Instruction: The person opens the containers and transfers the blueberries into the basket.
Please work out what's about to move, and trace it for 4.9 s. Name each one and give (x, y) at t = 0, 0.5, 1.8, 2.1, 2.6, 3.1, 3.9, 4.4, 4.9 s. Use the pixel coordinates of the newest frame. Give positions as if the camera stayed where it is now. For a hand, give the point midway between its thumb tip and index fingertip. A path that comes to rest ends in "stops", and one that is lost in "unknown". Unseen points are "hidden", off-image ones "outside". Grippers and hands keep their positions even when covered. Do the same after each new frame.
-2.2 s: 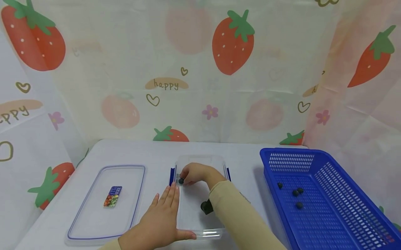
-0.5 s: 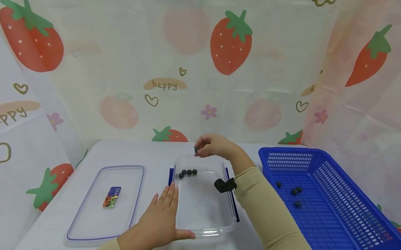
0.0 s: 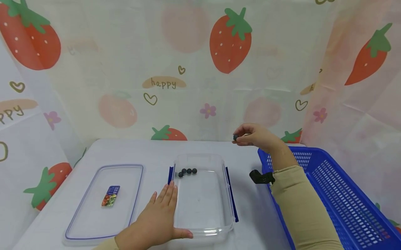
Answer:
blueberry: (235, 138) (277, 139) (283, 175) stops
right hand: (230, 137) (268, 139) (292, 166) (293, 163) (285, 149) (260, 137) (210, 146) (186, 156) (183, 169)

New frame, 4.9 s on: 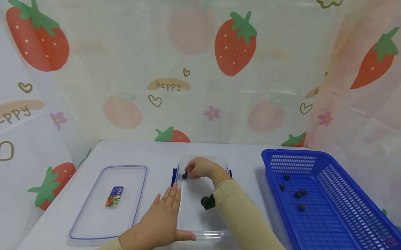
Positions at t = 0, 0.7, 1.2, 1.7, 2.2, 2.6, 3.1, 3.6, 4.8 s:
blueberry: (184, 176) (184, 176) (182, 178) (183, 171) (193, 157) (215, 143) (255, 135) (291, 139) (313, 174)
right hand: (186, 171) (186, 173) (183, 177) (183, 170) (192, 156) (212, 143) (249, 135) (281, 139) (302, 169)

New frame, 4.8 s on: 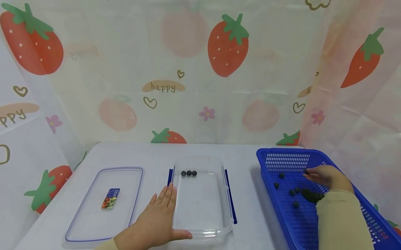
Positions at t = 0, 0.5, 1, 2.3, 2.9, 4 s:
blueberry: (306, 172) (298, 175) stops
right hand: (297, 167) (302, 162) (293, 145) (211, 141) (183, 161) (181, 172)

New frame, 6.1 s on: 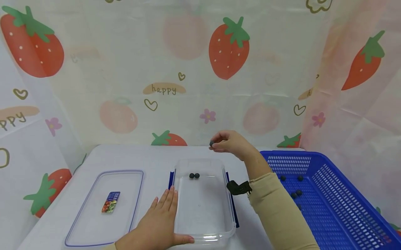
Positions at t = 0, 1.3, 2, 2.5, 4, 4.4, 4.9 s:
blueberry: (212, 144) (306, 158) (324, 181) (305, 181) stops
right hand: (209, 143) (295, 155) (312, 178) (314, 180) (246, 141) (212, 151) (194, 159)

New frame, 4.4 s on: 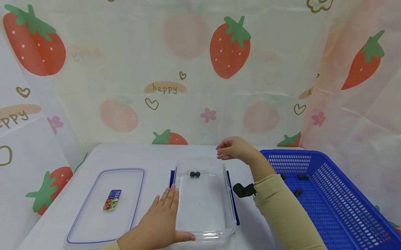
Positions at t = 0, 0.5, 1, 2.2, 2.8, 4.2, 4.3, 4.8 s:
blueberry: (192, 174) (192, 174) (192, 174) (181, 175) (181, 169) (242, 141) (249, 142) (291, 158)
right hand: (213, 149) (195, 158) (192, 167) (180, 173) (180, 166) (236, 141) (244, 142) (281, 156)

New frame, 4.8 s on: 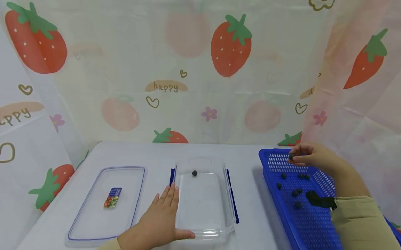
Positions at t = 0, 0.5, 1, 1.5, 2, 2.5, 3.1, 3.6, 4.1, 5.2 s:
blueberry: (291, 157) (314, 177) (320, 189) (306, 217) stops
blueberry: (195, 173) (195, 173) (195, 173) (195, 173) (195, 173) (195, 173) (195, 173) (195, 173) (195, 173) (182, 173)
right hand: (282, 155) (303, 173) (310, 187) (312, 185) (302, 169) (277, 149) (229, 144) (200, 154) (190, 156) (184, 171)

